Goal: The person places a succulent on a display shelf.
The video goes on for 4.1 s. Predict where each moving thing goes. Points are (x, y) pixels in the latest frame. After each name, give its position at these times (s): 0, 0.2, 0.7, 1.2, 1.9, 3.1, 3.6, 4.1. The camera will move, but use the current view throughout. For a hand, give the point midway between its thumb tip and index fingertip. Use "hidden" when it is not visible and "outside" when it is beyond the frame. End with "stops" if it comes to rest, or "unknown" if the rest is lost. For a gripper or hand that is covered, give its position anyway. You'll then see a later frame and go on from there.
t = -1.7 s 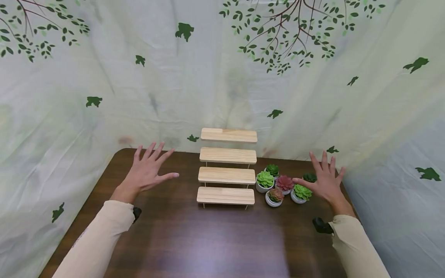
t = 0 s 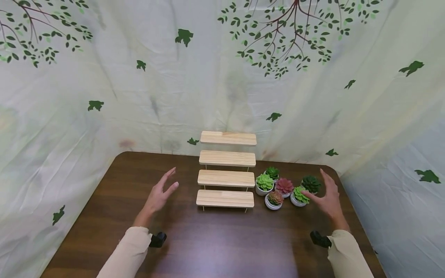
light green succulent in white pot: (300, 197) (300, 197) (300, 197) (300, 197) (300, 196) (301, 199) (300, 196) (286, 193)
left hand: (171, 175) (173, 180) (183, 193) (191, 200) stops
right hand: (306, 180) (305, 185) (303, 193) (299, 199) (293, 196) (292, 198) (292, 195) (279, 194)

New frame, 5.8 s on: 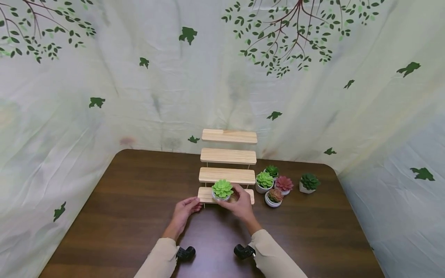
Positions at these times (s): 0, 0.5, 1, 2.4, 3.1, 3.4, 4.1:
light green succulent in white pot: (222, 191) (214, 192) (210, 192) stops
right hand: (215, 193) (208, 194) (205, 193) (258, 187) (273, 196) (271, 198) (268, 198)

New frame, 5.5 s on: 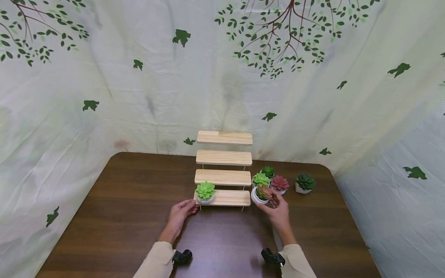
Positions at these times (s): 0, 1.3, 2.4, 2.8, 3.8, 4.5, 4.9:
brownish succulent in white pot: (261, 195) (226, 195) stops
right hand: (256, 195) (220, 196) (222, 196) (242, 197) (276, 190) (271, 188) (272, 190)

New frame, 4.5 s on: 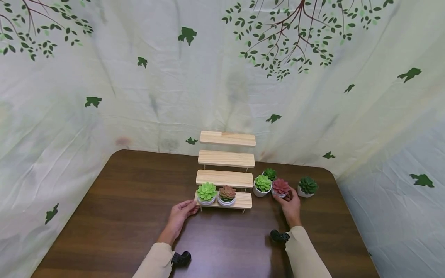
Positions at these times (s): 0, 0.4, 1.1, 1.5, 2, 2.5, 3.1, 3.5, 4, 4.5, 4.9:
pink succulent in white pot: (280, 188) (281, 191) (281, 198) (266, 199) (250, 200) (247, 198) stops
right hand: (273, 190) (274, 192) (274, 199) (260, 200) (244, 201) (241, 200) (242, 199) (258, 202) (291, 205) (300, 197) (298, 190)

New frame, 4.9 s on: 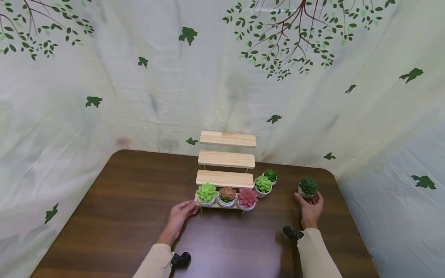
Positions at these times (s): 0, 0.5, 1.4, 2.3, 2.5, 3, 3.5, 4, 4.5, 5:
large dark green succulent in angular pot: (307, 188) (307, 189) (309, 190) (301, 190) (299, 190) (292, 187) (281, 181) (262, 176) (243, 169) (229, 167)
right hand: (299, 191) (300, 191) (302, 191) (293, 192) (291, 192) (286, 190) (274, 184) (256, 178) (239, 172) (225, 169)

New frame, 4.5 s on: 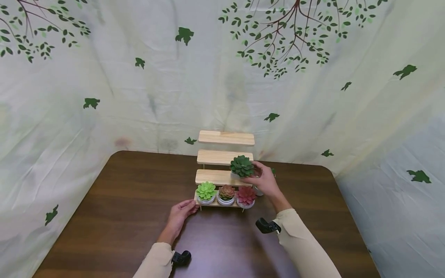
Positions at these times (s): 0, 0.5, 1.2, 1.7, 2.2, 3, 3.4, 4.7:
large dark green succulent in angular pot: (241, 168) (228, 166) (212, 166) (204, 169) stops
right hand: (237, 170) (224, 168) (206, 167) (200, 170) (199, 172) (199, 171) (204, 169) (267, 178)

